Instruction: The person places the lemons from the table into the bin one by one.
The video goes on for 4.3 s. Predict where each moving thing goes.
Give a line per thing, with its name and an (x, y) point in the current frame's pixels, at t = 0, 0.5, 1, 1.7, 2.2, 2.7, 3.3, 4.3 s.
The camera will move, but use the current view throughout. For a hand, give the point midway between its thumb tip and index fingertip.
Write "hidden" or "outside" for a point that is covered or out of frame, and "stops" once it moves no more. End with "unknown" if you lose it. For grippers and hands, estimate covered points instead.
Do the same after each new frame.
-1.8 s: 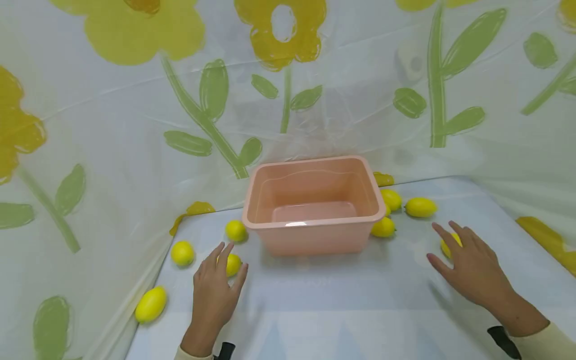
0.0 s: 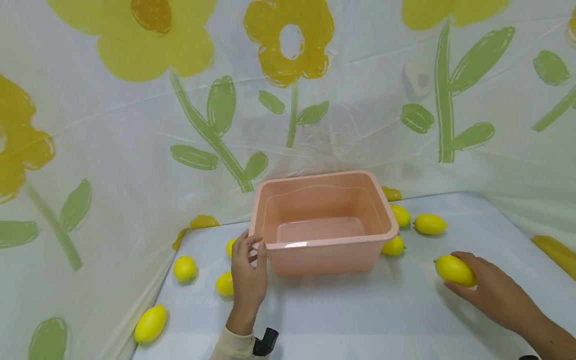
yellow lemon: (455, 271) (440, 260) (407, 236) (372, 214) (362, 217) (344, 206) (319, 190) (299, 203)
right hand: (448, 270) (432, 261) (400, 238) (366, 217) (355, 221) (338, 213) (316, 195) (303, 207)

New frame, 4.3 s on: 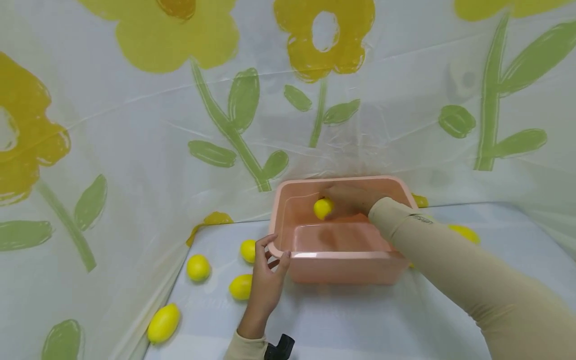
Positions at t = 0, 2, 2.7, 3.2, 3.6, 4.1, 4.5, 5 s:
yellow lemon: (324, 209) (333, 246) stops

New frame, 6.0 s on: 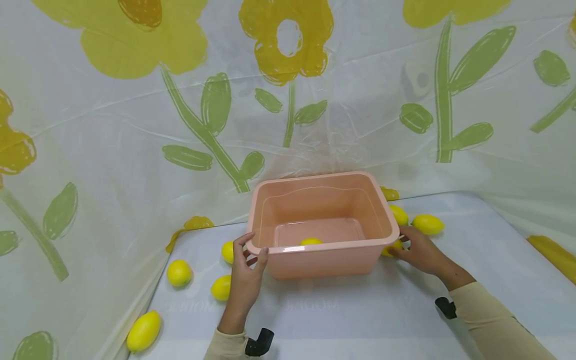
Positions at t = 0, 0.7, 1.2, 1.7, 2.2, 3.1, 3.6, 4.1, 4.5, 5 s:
yellow lemon: (392, 248) (393, 247) (394, 249) (401, 252) (411, 247) (426, 231) (411, 206) (386, 190) (364, 180) (339, 176)
right hand: (384, 240) (378, 239) (383, 242) (396, 253) (410, 249) (426, 234) (412, 211) (387, 196) (364, 185) (339, 181)

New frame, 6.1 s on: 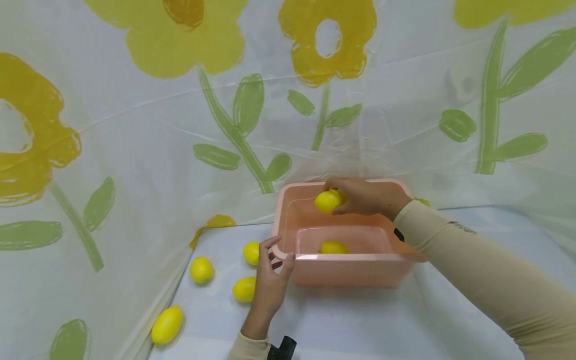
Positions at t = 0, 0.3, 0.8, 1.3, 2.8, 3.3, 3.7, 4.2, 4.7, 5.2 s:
yellow lemon: (329, 202) (324, 207) (328, 227) (331, 227) (348, 238) stops
right hand: (328, 207) (323, 214) (326, 229) (338, 228) (331, 207) (376, 205) (413, 218) (438, 226) (447, 236) (450, 241)

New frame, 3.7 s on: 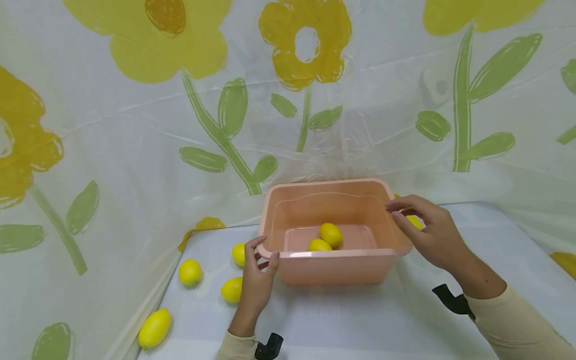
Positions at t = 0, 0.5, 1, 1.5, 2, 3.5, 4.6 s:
yellow lemon: (437, 230) (437, 230) (437, 230) (438, 235) (440, 234) (446, 242) (419, 215)
right hand: (389, 213) (415, 222) (425, 231) (430, 236) (434, 235) (439, 243) (409, 219)

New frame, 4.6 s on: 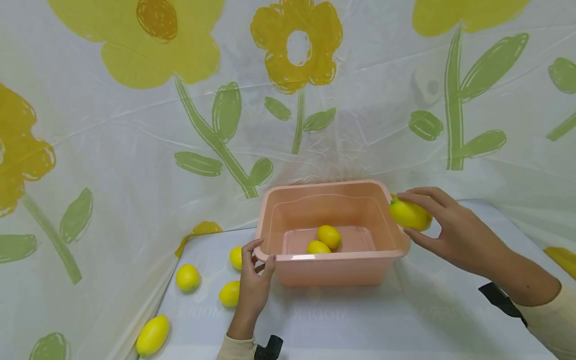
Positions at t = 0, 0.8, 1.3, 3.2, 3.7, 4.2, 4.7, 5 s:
yellow lemon: (410, 214) (333, 194) (307, 195) hidden hidden (300, 244) stops
right hand: (404, 219) (323, 198) (298, 199) unknown

